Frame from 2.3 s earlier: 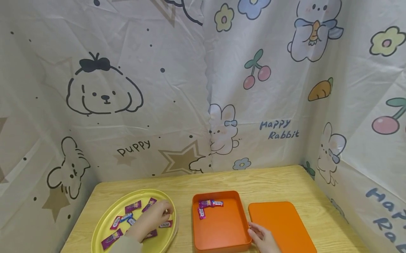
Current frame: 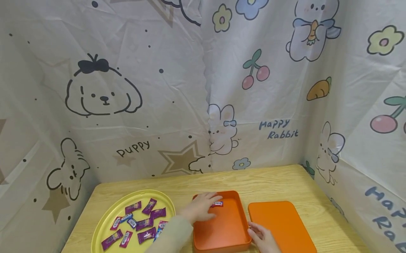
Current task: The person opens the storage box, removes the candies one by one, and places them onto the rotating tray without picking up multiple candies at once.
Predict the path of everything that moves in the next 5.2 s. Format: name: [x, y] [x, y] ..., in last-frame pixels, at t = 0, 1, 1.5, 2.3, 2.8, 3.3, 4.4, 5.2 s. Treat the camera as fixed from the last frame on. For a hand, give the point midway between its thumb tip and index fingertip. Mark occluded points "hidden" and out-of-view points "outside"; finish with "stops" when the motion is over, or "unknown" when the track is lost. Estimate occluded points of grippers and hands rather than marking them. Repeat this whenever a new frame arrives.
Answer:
blue and white wrapped candy: [218, 204] hidden hidden hidden hidden [218, 202] [157, 227] hidden
left hand: [214, 203] [219, 206] [218, 205] [220, 205] [220, 205] [214, 204] [158, 228] [148, 247]

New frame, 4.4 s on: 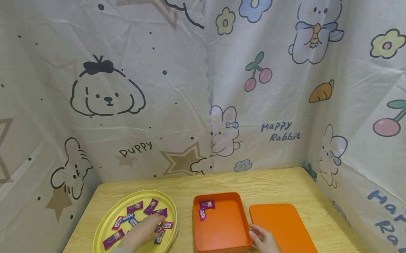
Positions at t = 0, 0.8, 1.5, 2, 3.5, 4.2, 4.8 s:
blue and white wrapped candy: [158, 228] hidden hidden [146, 250] stops
left hand: [159, 228] [149, 247] [149, 248] [162, 227] [212, 204] stops

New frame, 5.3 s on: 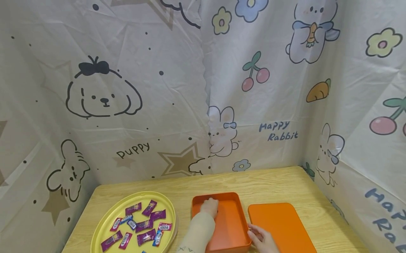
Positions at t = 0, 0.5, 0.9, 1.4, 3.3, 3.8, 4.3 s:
purple wrapped candy: hidden [218, 210] [217, 206] [198, 207] hidden hidden [119, 249]
left hand: [211, 206] [213, 207] [212, 207] [194, 206] unknown

